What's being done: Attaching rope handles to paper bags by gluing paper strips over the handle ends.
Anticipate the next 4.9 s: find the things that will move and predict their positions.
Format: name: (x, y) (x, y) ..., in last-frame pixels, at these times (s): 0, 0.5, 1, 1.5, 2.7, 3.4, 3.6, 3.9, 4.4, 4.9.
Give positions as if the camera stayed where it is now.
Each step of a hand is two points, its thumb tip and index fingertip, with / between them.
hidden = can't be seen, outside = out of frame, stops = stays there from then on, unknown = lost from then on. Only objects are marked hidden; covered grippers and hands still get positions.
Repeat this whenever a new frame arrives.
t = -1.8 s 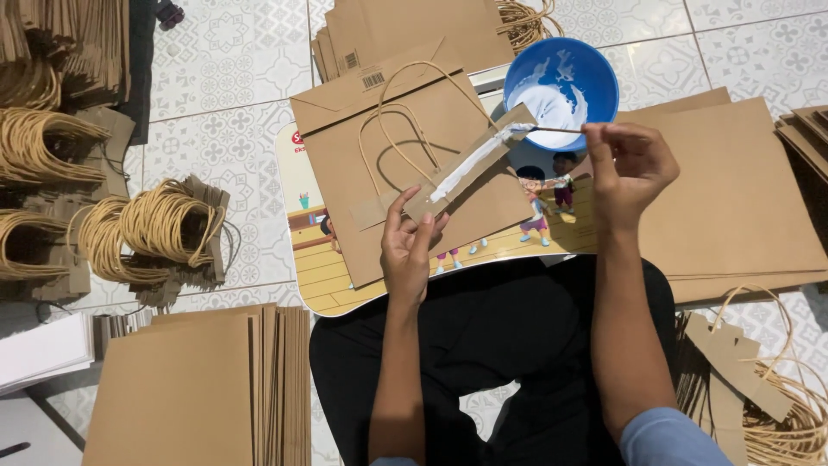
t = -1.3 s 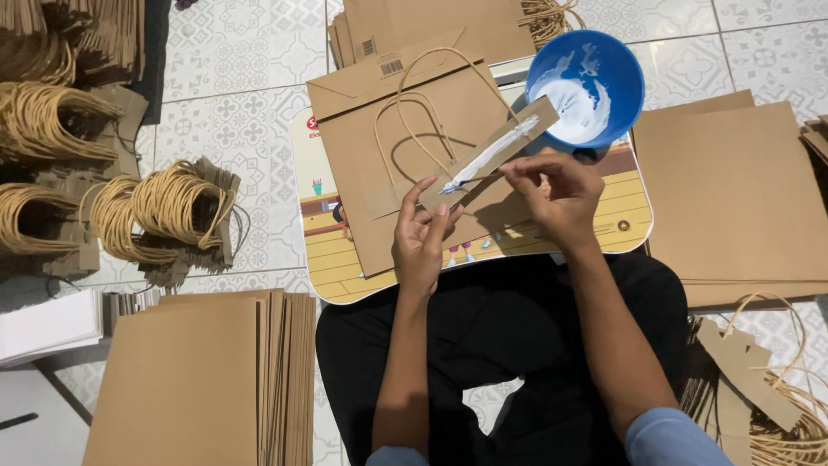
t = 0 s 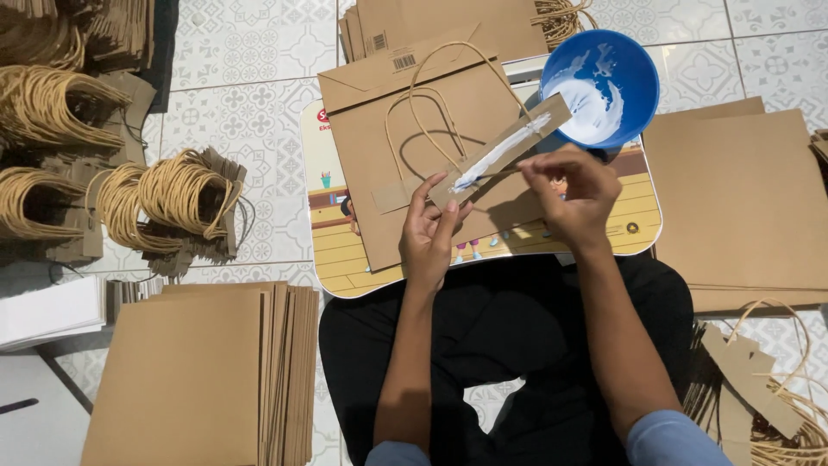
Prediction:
rope handle with paper strip: (499, 151) (499, 152) (500, 151) (498, 153) (512, 182) (472, 293) (474, 273) (580, 253) (755, 257) (762, 226)
thin glue stick: (497, 173) (506, 167) (526, 158) (542, 154) (643, 104) stops
left hand: (454, 203)/(440, 171) (456, 203)/(440, 170) (456, 203)/(441, 172) (456, 203)/(441, 172) (448, 213)/(433, 181) (431, 221)/(426, 182) (421, 212)/(406, 185) (449, 242)/(423, 190) (450, 231)/(435, 191) (427, 215)/(429, 210)
right hand: (520, 168)/(534, 169) (525, 164)/(541, 165) (549, 154)/(563, 158) (565, 150)/(578, 154) (691, 120)/(738, 88) (557, 238)/(540, 236) (575, 238)/(558, 237) (669, 281)/(647, 270) (742, 311)/(730, 304) (775, 378)/(767, 369)

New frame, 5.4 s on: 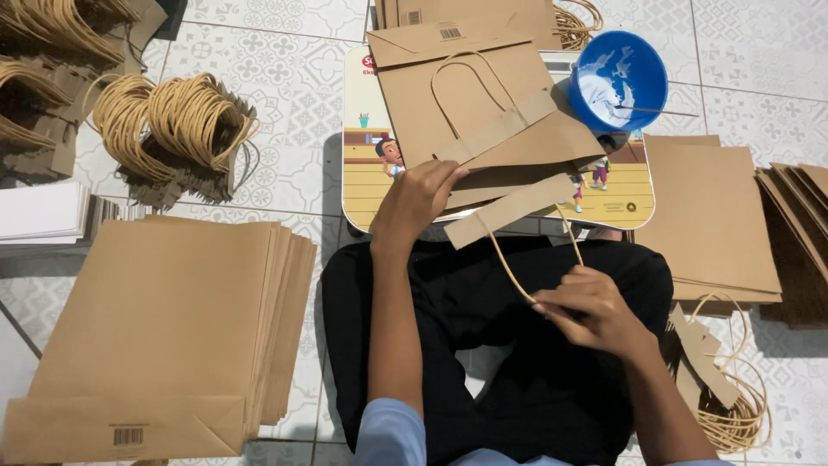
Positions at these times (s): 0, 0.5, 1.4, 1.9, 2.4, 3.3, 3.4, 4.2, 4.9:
rope handle with paper strip: (510, 212) (512, 178) (547, 193) (545, 197) (546, 196) (546, 194) (545, 194) (544, 196) (539, 201)
brown paper bag: (476, 110) (477, 106) (487, 99) (490, 99) (492, 100) (486, 103) stops
left hand: (466, 172)/(462, 170) (462, 173)/(461, 173) (464, 183)/(462, 180) (464, 177)/(461, 176) (462, 175)/(460, 177) (462, 181)/(455, 184) stops
right hand: (541, 304)/(532, 296) (530, 272)/(526, 266) (507, 262)/(501, 252) (499, 264)/(494, 258) stops

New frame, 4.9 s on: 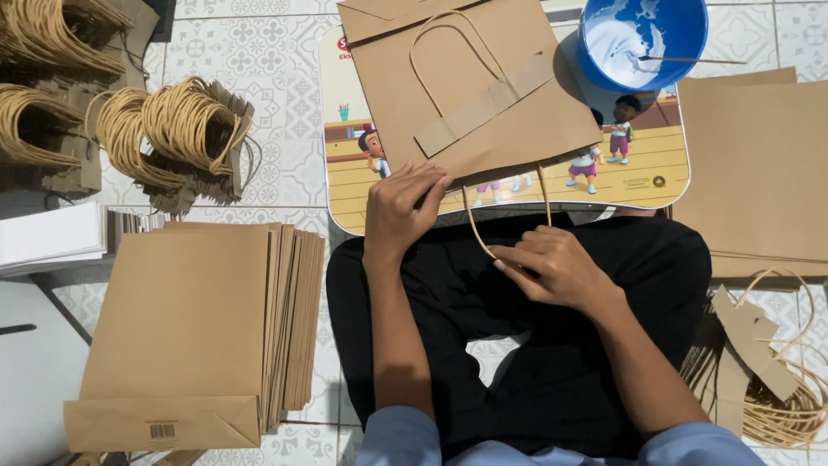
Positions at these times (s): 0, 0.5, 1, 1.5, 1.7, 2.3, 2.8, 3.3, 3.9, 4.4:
rope handle with paper strip: (506, 210) (506, 212) (487, 226) stops
left hand: (450, 175)/(445, 177) (451, 177)/(446, 177) (446, 200)/(451, 175) (440, 188)/(445, 141) (441, 192)/(444, 143) (442, 193)/(453, 150) (440, 198)/(449, 154) (442, 203)/(447, 155) (447, 200)/(449, 156) (442, 203)/(441, 154)
right hand: (501, 260)/(494, 254) (498, 261)/(495, 250) (488, 193)/(474, 157) (482, 201)/(457, 151) (480, 207)/(456, 152) (483, 188)/(483, 149) (467, 188)/(470, 157) (518, 167)/(534, 132) (430, 218)/(451, 161) (467, 185)/(497, 143)

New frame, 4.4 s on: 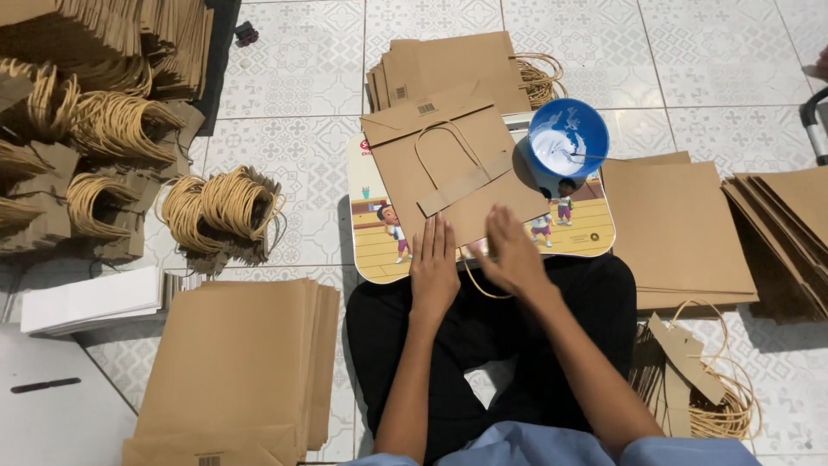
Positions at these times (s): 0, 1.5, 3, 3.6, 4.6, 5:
rope handle with paper strip: (464, 184) (464, 184) (287, 241) (463, 195) (491, 183) (486, 187)
thin glue stick: (598, 157) (598, 157) (598, 157) (598, 157) (606, 153) (599, 135)
brown paper bag: (453, 170) (452, 176) (439, 169) (432, 164) (429, 172) (429, 172)
left hand: (449, 261)/(449, 223) (455, 222)/(436, 202) (338, 272)/(326, 259) (446, 231)/(427, 219) (472, 214)/(456, 209) (467, 223)/(451, 214)
right hand: (470, 246)/(490, 215) (522, 229)/(538, 205) (412, 281)/(402, 246) (485, 225)/(483, 207) (608, 162)/(616, 155) (601, 142)/(602, 137)

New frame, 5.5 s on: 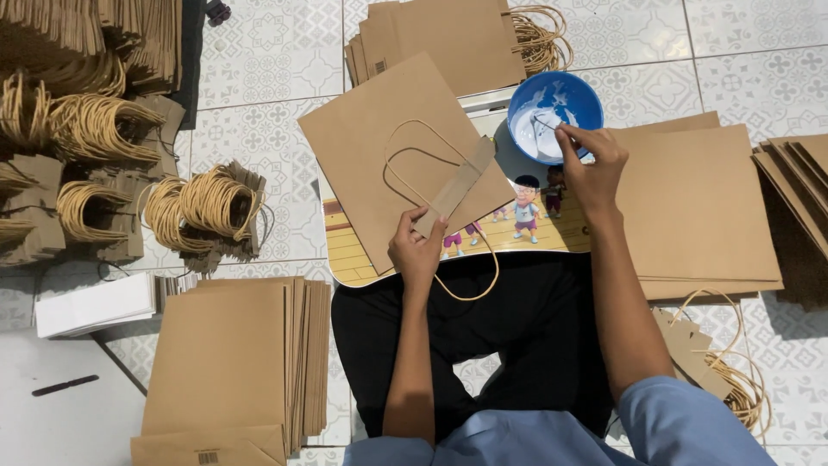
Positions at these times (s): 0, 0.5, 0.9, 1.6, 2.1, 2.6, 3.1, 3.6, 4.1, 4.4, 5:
rope handle with paper strip: (455, 186) (454, 188) (452, 188) (455, 189) (455, 190) (455, 188) (456, 188) (461, 185) (464, 151) (477, 159) (479, 162)
thin glue stick: (554, 128) (541, 140) (549, 153) (542, 155) (574, 136) (568, 147) (573, 152) (584, 141) (591, 107) (585, 102) (574, 121)
left hand: (441, 221)/(426, 212) (441, 222)/(425, 212) (437, 222)/(424, 213) (437, 222)/(424, 213) (439, 222)/(426, 214) (439, 221)/(425, 214) (438, 221)/(425, 210) (434, 214)/(419, 204) (426, 178)/(430, 174) (440, 181)/(443, 182) (440, 177)/(441, 182)
right hand: (558, 129)/(558, 125) (555, 139)/(554, 135) (567, 151)/(567, 142) (557, 168)/(556, 160) (589, 142)/(590, 136) (579, 146)/(580, 139) (597, 141)/(603, 131) (626, 139)/(632, 132) (637, 98)/(639, 98) (629, 92)/(632, 90) (604, 113)/(612, 108)

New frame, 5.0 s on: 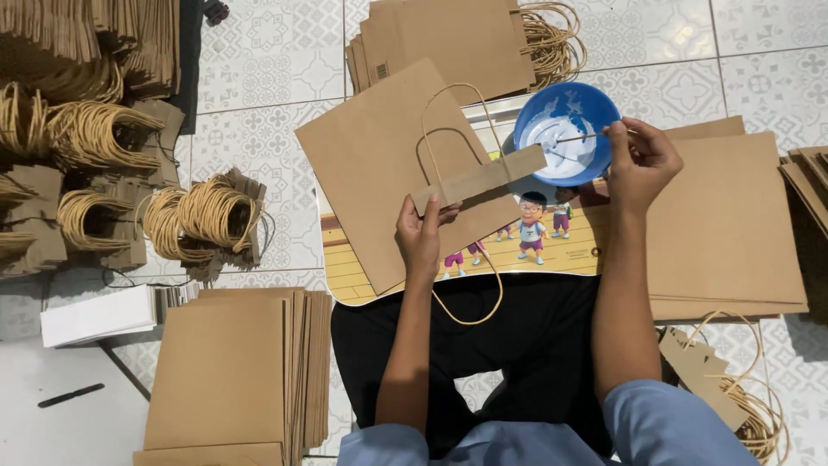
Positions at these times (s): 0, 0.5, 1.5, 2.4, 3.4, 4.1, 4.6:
thin glue stick: (582, 136) (609, 135) (496, 191) (486, 195) (530, 186) (524, 192) (592, 172)
right hand: (617, 127)/(625, 122) (660, 126)/(659, 124) (533, 181)/(539, 174) (515, 191)/(522, 187) (569, 192)/(578, 188) (561, 197)/(570, 193) (642, 188)/(652, 181)

